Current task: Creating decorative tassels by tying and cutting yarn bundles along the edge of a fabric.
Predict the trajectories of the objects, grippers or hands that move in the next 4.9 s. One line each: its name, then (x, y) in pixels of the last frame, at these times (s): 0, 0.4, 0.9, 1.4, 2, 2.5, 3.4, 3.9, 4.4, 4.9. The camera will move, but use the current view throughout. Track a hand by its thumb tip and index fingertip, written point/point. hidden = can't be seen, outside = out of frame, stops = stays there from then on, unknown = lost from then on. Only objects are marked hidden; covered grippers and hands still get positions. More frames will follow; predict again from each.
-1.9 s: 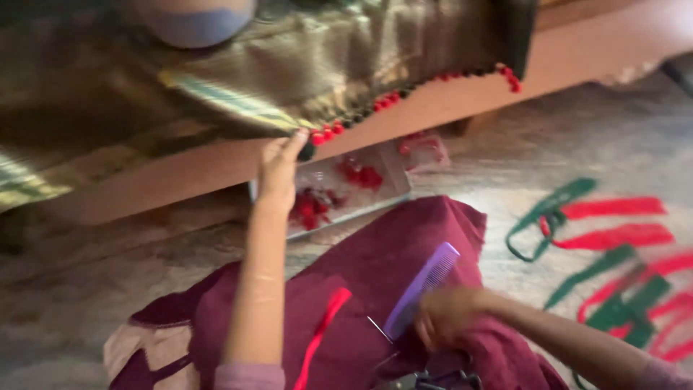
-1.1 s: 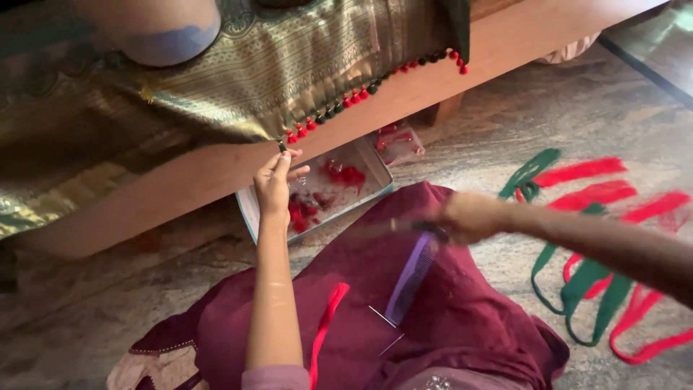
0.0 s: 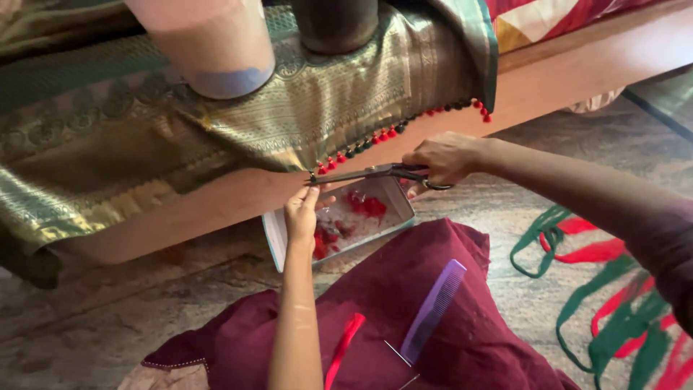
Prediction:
left hand: (314, 186)/(325, 182) (317, 185)/(327, 181) (318, 187)/(328, 183) (317, 185)/(327, 180) (317, 184)/(328, 180) (315, 185)/(325, 183) (295, 185)/(290, 191) (277, 160)/(312, 160) (312, 178)/(314, 177) (273, 172)/(311, 159)
right hand: (411, 199)/(419, 170) (418, 198)/(430, 168) (423, 190)/(428, 168) (421, 197)/(427, 170) (420, 194)/(429, 168) (418, 193)/(430, 171) (458, 387)/(456, 380) (364, 233)/(359, 227) (343, 163)/(338, 163) (370, 176)/(369, 170)

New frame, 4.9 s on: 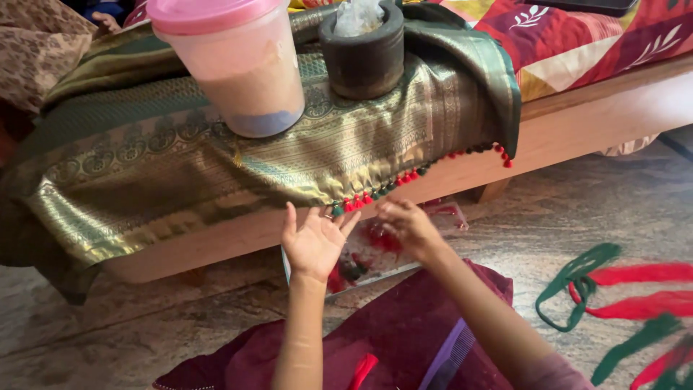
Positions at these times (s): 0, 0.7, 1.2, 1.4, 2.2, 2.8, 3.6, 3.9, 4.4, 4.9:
green yarn bundle: (568, 274) (568, 274) (568, 274) (568, 274) (568, 274) (568, 274) (557, 257) (568, 253) (540, 257) (544, 258)
left hand: (290, 202)/(327, 189) (343, 210)/(348, 211) (341, 211)/(344, 210) (350, 209)/(352, 208) (364, 208)/(366, 206) (377, 231)/(382, 230) (352, 334)/(355, 330) (387, 315)/(389, 311) (548, 299)/(523, 235) (459, 282)/(468, 298)
right hand: (386, 206)/(384, 199) (458, 158)/(451, 157) (461, 159)/(456, 159) (460, 160)/(456, 160) (461, 161)/(458, 158) (455, 177)/(454, 178) (531, 304)/(534, 304) (550, 289)/(551, 291) (545, 241)/(554, 247) (595, 236)/(597, 241)

